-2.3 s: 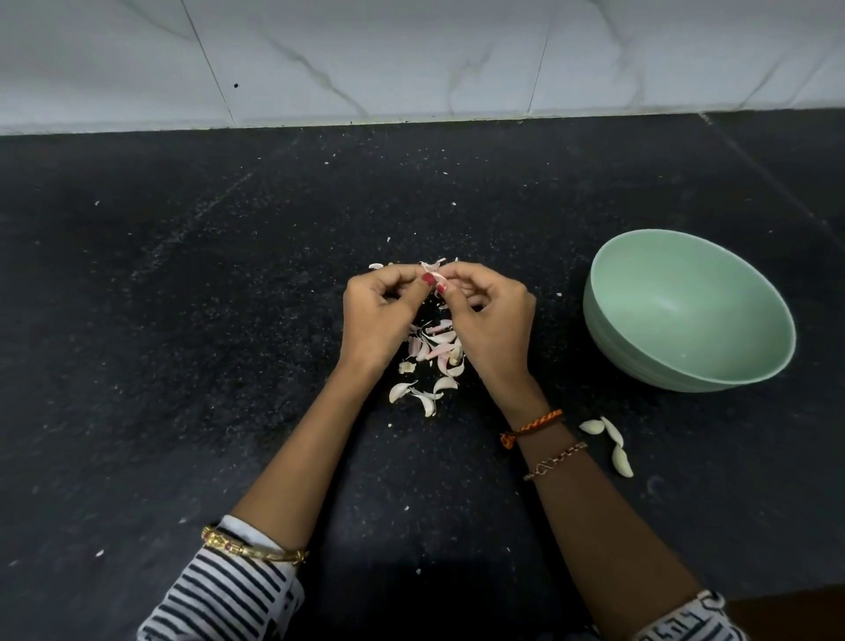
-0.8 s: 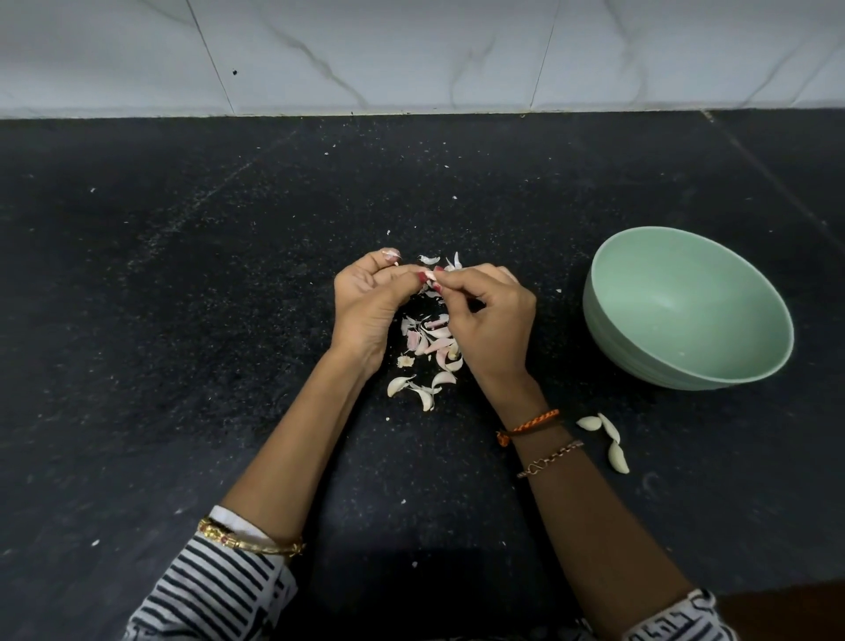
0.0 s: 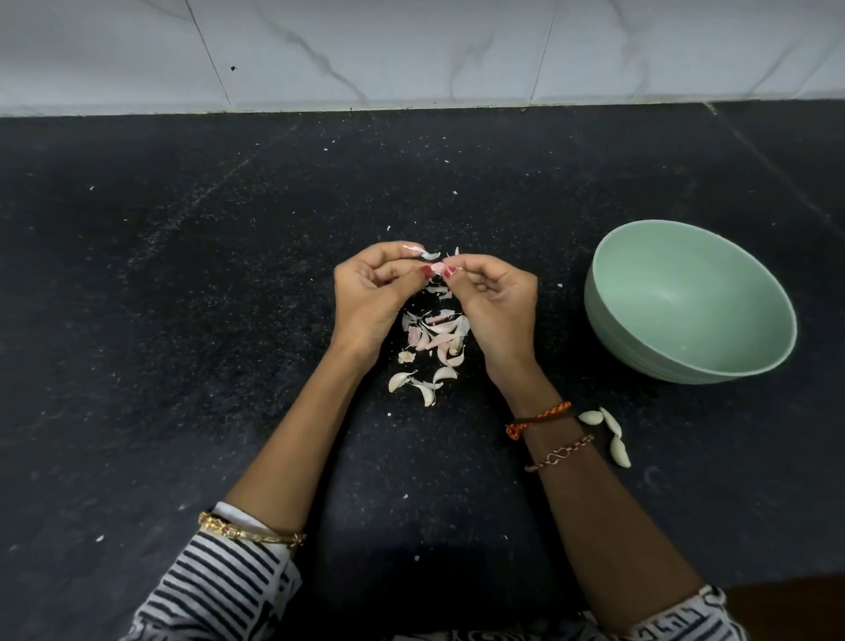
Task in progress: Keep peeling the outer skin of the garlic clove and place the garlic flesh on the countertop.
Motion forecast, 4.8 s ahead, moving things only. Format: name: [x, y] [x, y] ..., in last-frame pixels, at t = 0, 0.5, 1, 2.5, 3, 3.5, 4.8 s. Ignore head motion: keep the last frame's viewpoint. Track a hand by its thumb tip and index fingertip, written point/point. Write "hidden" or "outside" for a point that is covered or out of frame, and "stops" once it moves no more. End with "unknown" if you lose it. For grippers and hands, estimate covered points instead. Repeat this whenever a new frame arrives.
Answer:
small garlic clove: [437, 268] [433, 277] [423, 271] [439, 277] [442, 280] [447, 280] [436, 286]
left hand: [429, 272]/[426, 251] [423, 280]/[418, 251] [413, 269]/[417, 245] [428, 277]/[424, 246] [435, 264]/[443, 254] [436, 275]/[431, 229] [424, 259]/[400, 233]
right hand: [448, 272]/[441, 260] [439, 277]/[436, 260] [444, 272]/[442, 263] [444, 281]/[444, 276] [446, 277]/[440, 275] [449, 271]/[444, 274] [436, 280]/[432, 277]

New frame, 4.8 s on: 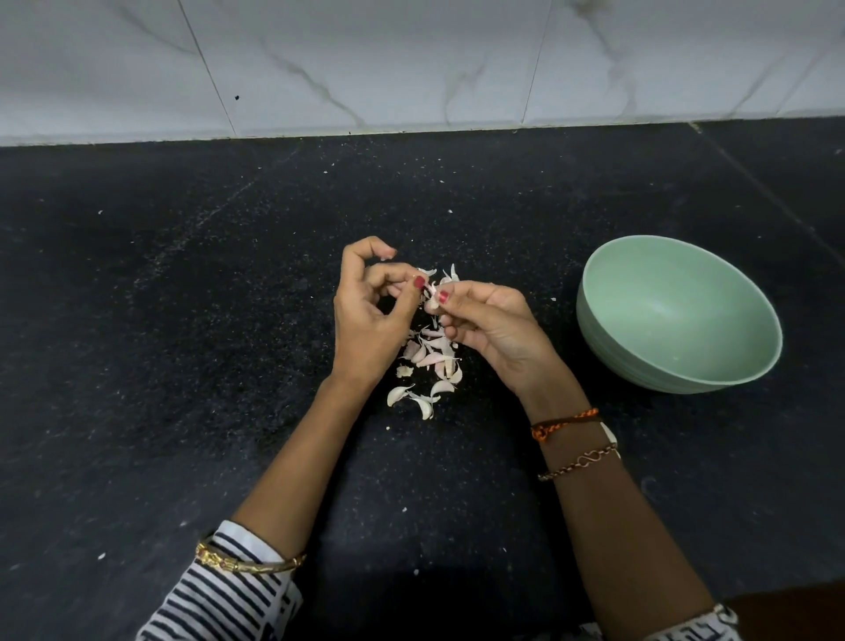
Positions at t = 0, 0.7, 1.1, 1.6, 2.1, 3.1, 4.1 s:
small garlic clove: [432, 301] [431, 294] [430, 294] [431, 300] [425, 296] [441, 284] [432, 297]
left hand: [420, 275]/[396, 252] [421, 277]/[429, 284] [421, 276]/[429, 294] [422, 276]/[427, 314] [397, 263]/[387, 312] [434, 283]/[442, 285] [432, 293]/[438, 291]
right hand: [431, 295]/[428, 293] [439, 280]/[432, 283] [435, 290]/[428, 296] [442, 287]/[435, 293] [427, 296]/[424, 292] [445, 286]/[437, 272] [438, 295]/[430, 291]

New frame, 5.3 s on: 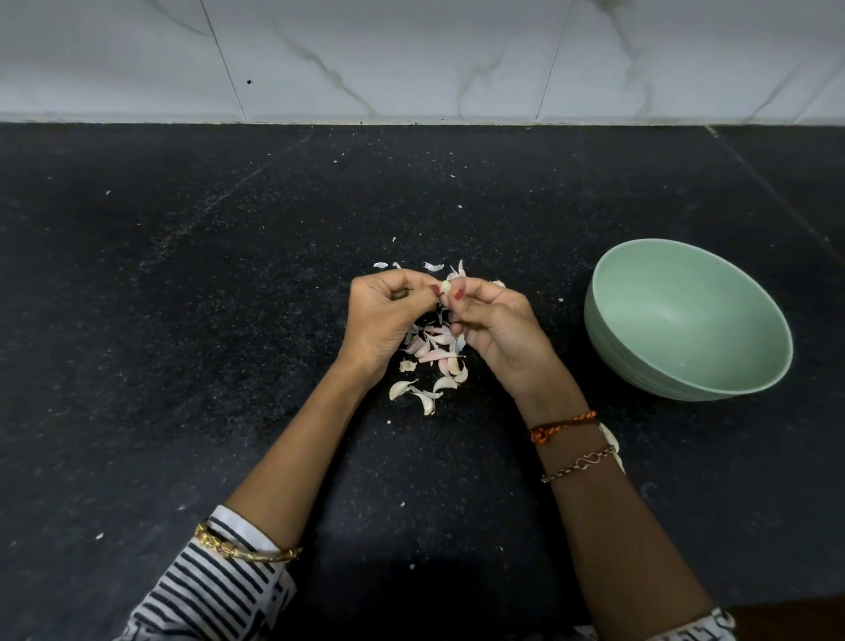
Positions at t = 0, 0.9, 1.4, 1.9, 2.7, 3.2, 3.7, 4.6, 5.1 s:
small garlic clove: [445, 287] [451, 279] [451, 278] [451, 284] [443, 288] [441, 288] [429, 282] [453, 287] [498, 338]
left hand: [439, 287]/[446, 291] [426, 268]/[417, 305] [429, 284]/[429, 306] [439, 280]/[449, 281] [440, 278]/[448, 283] [442, 278]/[449, 277] [420, 264]/[432, 275] [423, 283]/[429, 297] [428, 301]/[447, 305]
right hand: [440, 297]/[440, 289] [450, 281]/[440, 269] [457, 272]/[448, 279] [453, 272]/[444, 286] [443, 288]/[442, 283] [441, 294]/[444, 299] [481, 296]/[446, 281] [455, 288]/[455, 287] [507, 343]/[499, 335]

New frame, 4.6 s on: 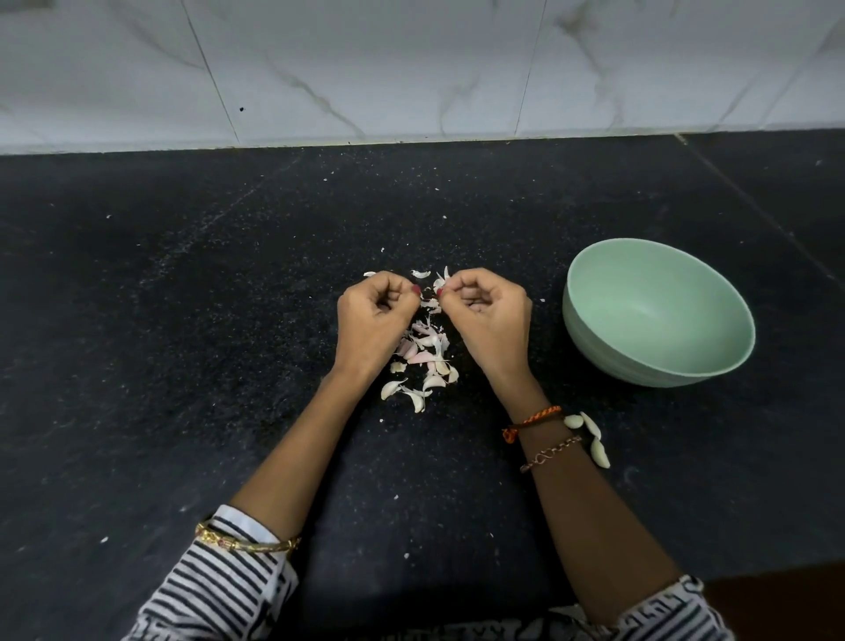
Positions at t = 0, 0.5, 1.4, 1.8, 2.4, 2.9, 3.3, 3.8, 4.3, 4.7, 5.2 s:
small garlic clove: [438, 291] [483, 338] [552, 385] [603, 435] stops
pink garlic clove with a thin stem: hidden hidden hidden hidden [431, 335] [436, 274] [442, 271] [435, 280] [431, 287] stops
left hand: [410, 288]/[416, 300] [415, 304]/[432, 307] [411, 316]/[442, 315] [393, 294]/[404, 283] [389, 295]/[401, 277] [396, 275]/[405, 265] [425, 275]/[435, 267] [427, 282]/[435, 285] [423, 286]/[431, 278] [425, 295]/[434, 285] [425, 300]/[433, 297]
right hand: [440, 291]/[440, 291] [490, 340]/[483, 333] [556, 395]/[544, 382] [448, 338]/[451, 296] [426, 327]/[418, 318] [439, 270]/[425, 265] [450, 266]/[440, 259] [441, 268]/[432, 267] [439, 275]/[427, 278] [441, 269]/[429, 279] [442, 273]/[435, 279]

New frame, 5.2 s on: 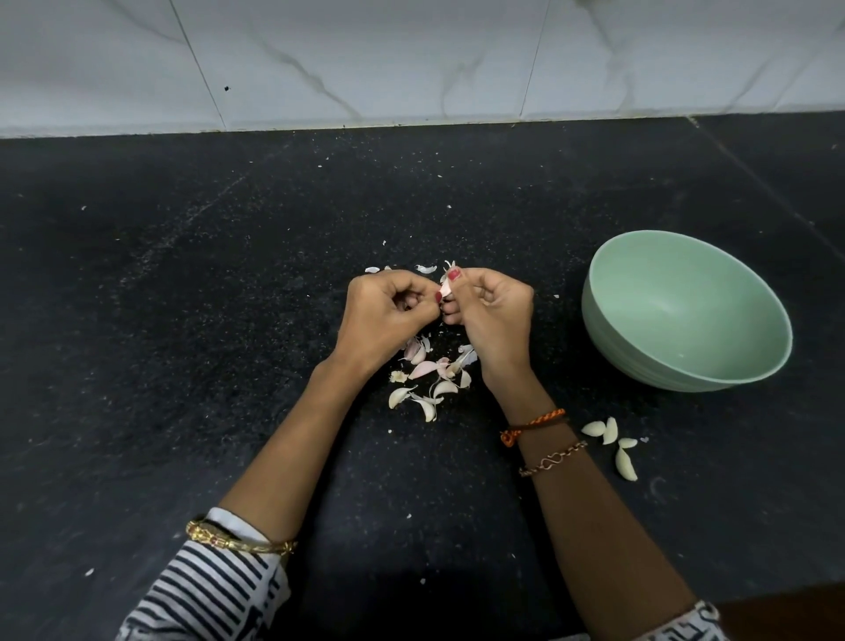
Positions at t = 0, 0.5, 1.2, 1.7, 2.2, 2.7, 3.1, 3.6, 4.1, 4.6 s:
pink garlic clove with a thin stem: [445, 287] [440, 284] [457, 279] [452, 278] [450, 274] [442, 280] [439, 287] [432, 288] [442, 279] [456, 271]
left hand: [434, 299]/[442, 296] [429, 282]/[432, 295] [442, 288]/[454, 265] [444, 279]/[455, 277] [409, 254]/[414, 266] [429, 277]/[433, 268] [436, 283]/[440, 279] [428, 282]/[429, 289] [434, 280]/[436, 277] [406, 256]/[415, 282]
right hand: [452, 269]/[444, 276] [452, 270]/[439, 276] [461, 267]/[446, 268] [462, 267]/[455, 254] [457, 260]/[449, 263] [445, 270]/[435, 258] [441, 280]/[438, 260] [435, 280]/[438, 261] [451, 270]/[450, 256] [465, 267]/[460, 259]

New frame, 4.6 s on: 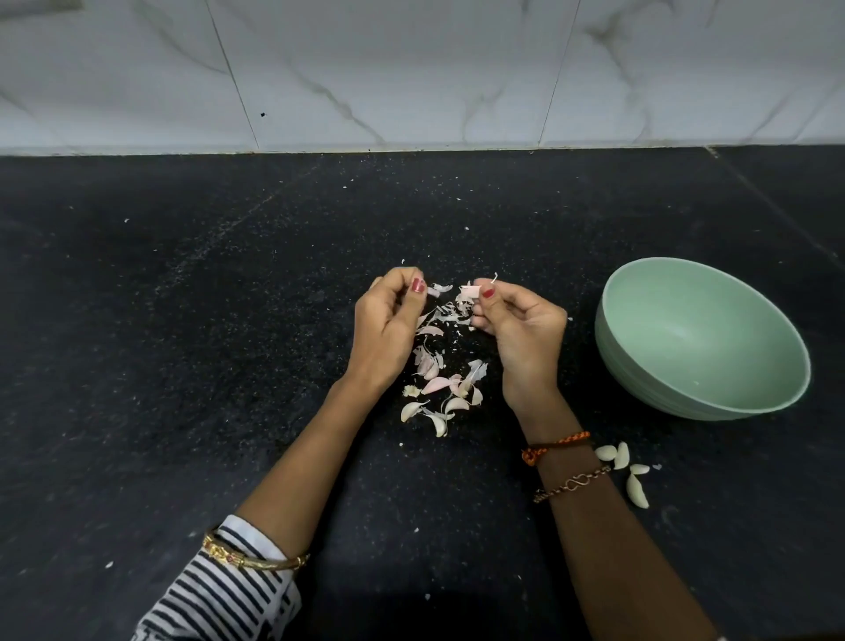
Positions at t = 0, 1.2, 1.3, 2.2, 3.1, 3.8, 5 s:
pink garlic clove with a thin stem: [471, 291] [447, 308] [448, 307] [453, 307] [452, 298] [459, 296] [453, 301]
left hand: [423, 274]/[430, 299] [433, 292]/[447, 305] [430, 289]/[442, 302] [449, 294]/[447, 309] [440, 295]/[453, 295] [441, 296]/[448, 310] [439, 295]/[451, 298]
right hand: [480, 287]/[475, 279] [454, 296]/[447, 295] [456, 298]/[450, 297] [454, 298]/[455, 303] [458, 302]/[458, 281] [456, 292]/[456, 277] [465, 297]/[455, 289]

